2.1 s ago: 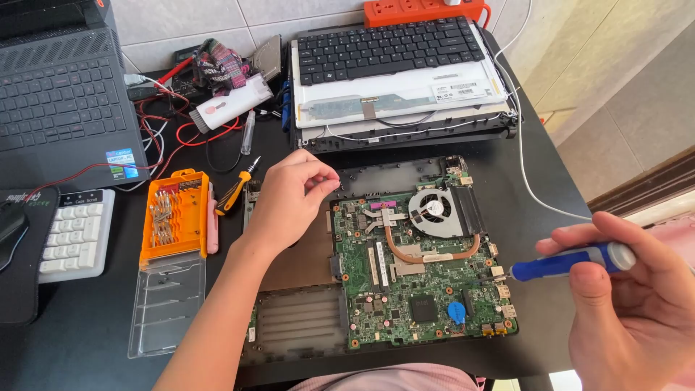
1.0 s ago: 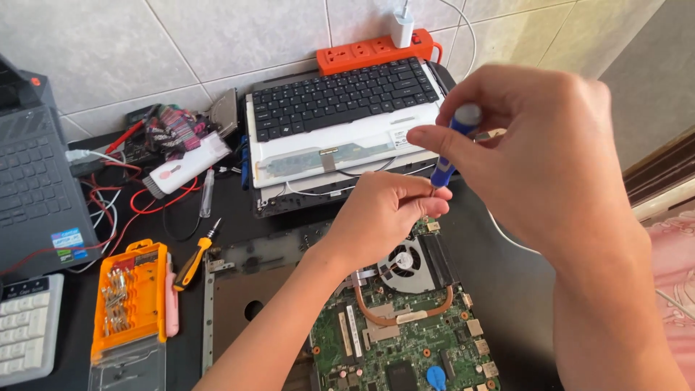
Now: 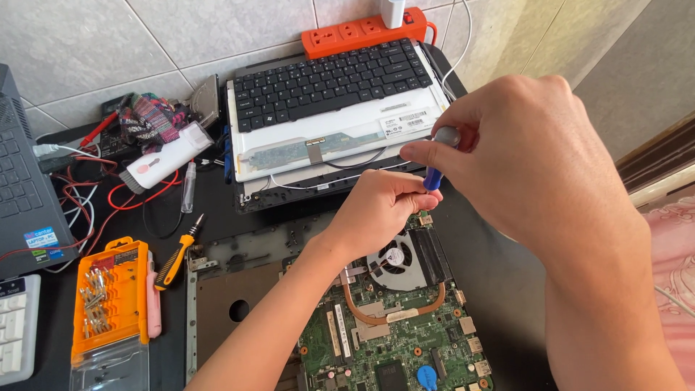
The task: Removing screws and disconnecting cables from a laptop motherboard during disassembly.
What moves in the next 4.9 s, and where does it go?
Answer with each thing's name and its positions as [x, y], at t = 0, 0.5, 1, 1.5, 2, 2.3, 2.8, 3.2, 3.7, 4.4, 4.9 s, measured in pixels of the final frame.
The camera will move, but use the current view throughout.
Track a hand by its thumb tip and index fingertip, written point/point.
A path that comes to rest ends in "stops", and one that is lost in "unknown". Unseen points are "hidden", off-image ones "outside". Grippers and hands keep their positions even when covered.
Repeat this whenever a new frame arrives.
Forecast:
left hand: [431, 198]/[440, 201] [427, 198]/[432, 217] [425, 196]/[428, 215] [428, 205]/[428, 207] [434, 202]/[439, 193] [436, 207]/[430, 208] [433, 204]/[431, 203] [433, 203]/[435, 196] [435, 203]/[441, 197] [434, 203]/[427, 206] [435, 208]/[431, 207]
right hand: [413, 150]/[491, 176] [438, 157]/[441, 140] [439, 154]/[432, 149] [413, 174]/[415, 147] [448, 149]/[413, 139] [417, 152]/[417, 149] [405, 159]/[416, 143] [435, 153]/[417, 130] [436, 150]/[416, 127] [419, 161]/[420, 136] [417, 152]/[415, 125]

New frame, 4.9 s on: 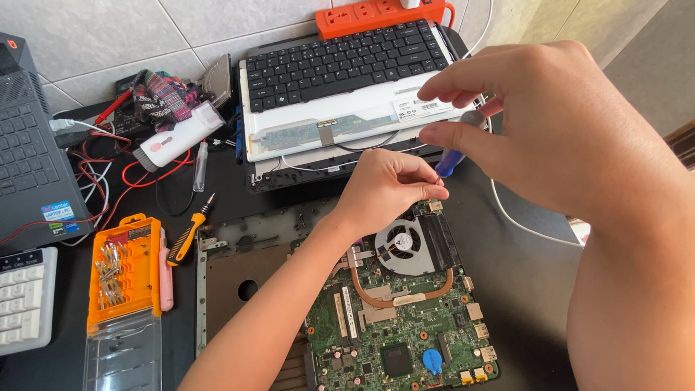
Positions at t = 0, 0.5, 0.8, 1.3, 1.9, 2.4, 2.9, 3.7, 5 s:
blue and grey screwdriver: [450, 161] [448, 158] [449, 160] [443, 160] [448, 152] [446, 156] [448, 155] [432, 140] [375, 93]
left hand: [447, 193]/[443, 192] [444, 184]/[448, 183] [449, 191]/[437, 194] [446, 188]/[432, 192] [450, 189]/[434, 187] [452, 192]/[438, 189] [449, 186]/[452, 179] [449, 176]/[437, 185] [414, 135]/[407, 137]
right hand: [432, 132]/[431, 105] [436, 130]/[432, 98] [432, 139]/[433, 108] [436, 138]/[432, 116] [457, 126]/[432, 113] [447, 132]/[432, 114] [456, 129]/[433, 118] [441, 105]/[435, 62] [414, 193]/[419, 191]

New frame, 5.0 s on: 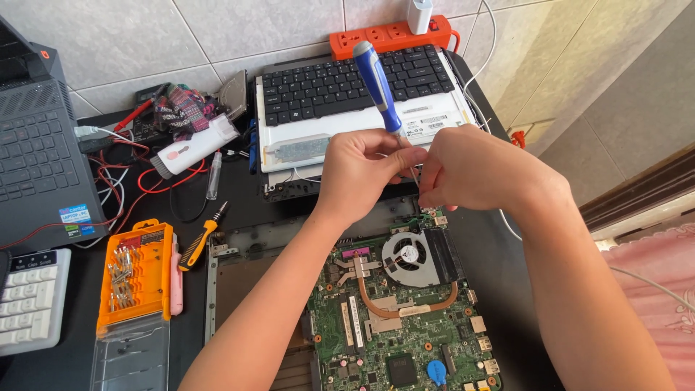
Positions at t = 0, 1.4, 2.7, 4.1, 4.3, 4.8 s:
blue and grey screwdriver: [388, 112] [382, 129] [347, 173] [335, 158] [347, 158] [401, 223]
left hand: [423, 152]/[416, 153] [417, 171]/[409, 171] [368, 207]/[360, 224] [340, 192]/[346, 212] [342, 194]/[356, 203] [363, 223]/[374, 227]
right hand: [421, 206]/[426, 205] [399, 222]/[418, 210] [197, 273]/[206, 287] [379, 166]/[382, 152] [361, 152]/[389, 105] [428, 235]/[430, 214]

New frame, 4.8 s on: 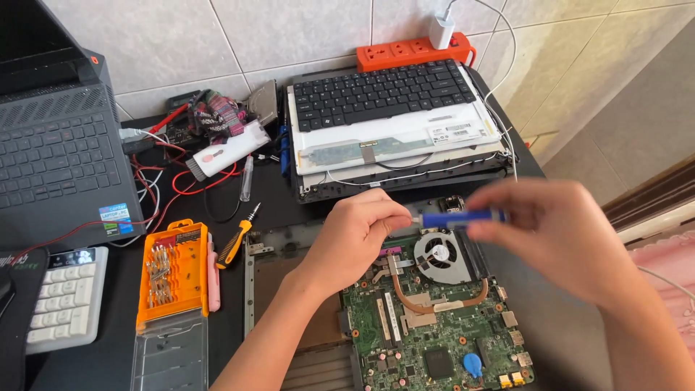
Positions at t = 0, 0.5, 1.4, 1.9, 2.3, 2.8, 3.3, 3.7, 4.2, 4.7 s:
blue and grey screwdriver: [440, 220] [426, 269] [272, 235] [270, 235] [265, 238] [257, 242] [85, 325] outside outside outside
left hand: [403, 220]/[413, 225] [413, 282]/[403, 273] [293, 218]/[314, 236] [294, 218]/[314, 234] [286, 218]/[311, 233] [279, 221]/[306, 236] [81, 303]/[135, 298] outside/[23, 371] outside/[32, 365] outside/[36, 367]
right hand: [467, 232]/[466, 212] [440, 278]/[437, 262] [371, 218]/[365, 216] [368, 224]/[361, 220] [355, 237]/[348, 220] [344, 236]/[337, 230] [279, 280]/[280, 289] [189, 348]/[193, 355] [168, 343]/[165, 360] [172, 316]/[178, 330]

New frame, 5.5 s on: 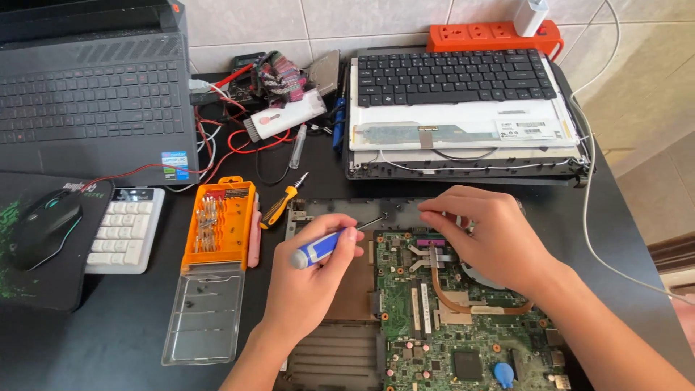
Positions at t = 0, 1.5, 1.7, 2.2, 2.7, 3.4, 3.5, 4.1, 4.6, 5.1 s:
blue and grey screwdriver: [329, 243] [330, 239] [327, 239] [321, 239] [316, 242] [322, 237] [320, 238] [314, 242] [319, 239] [321, 243]
right hand: [428, 216]/[418, 210] [403, 216]/[397, 206] [405, 217]/[399, 205] [397, 216]/[390, 202] [381, 218]/[380, 217] [401, 213]/[394, 214] [398, 214]/[389, 209] [395, 213]/[390, 215] [396, 215]/[390, 212] [392, 219]/[387, 222]

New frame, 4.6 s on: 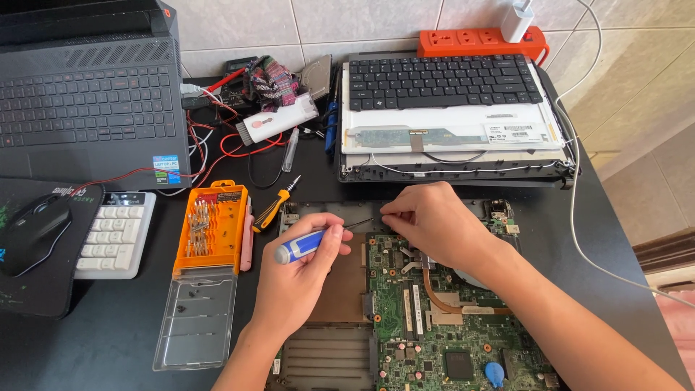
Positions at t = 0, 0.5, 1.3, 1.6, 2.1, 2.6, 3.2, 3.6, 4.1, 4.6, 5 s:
blue and grey screwdriver: [311, 241] [313, 245] [311, 244] [311, 244] [306, 241] [311, 241] [312, 242] [319, 244] [318, 242] [320, 244] [273, 248]
left hand: [336, 231]/[344, 231] [342, 234]/[350, 232] [337, 233]/[345, 235] [339, 234]/[347, 235] [335, 230]/[343, 230] [338, 230]/[346, 232] [343, 231]/[351, 230] [346, 235]/[353, 238] [346, 231]/[353, 235] [349, 234]/[356, 235] [297, 235]/[308, 229]

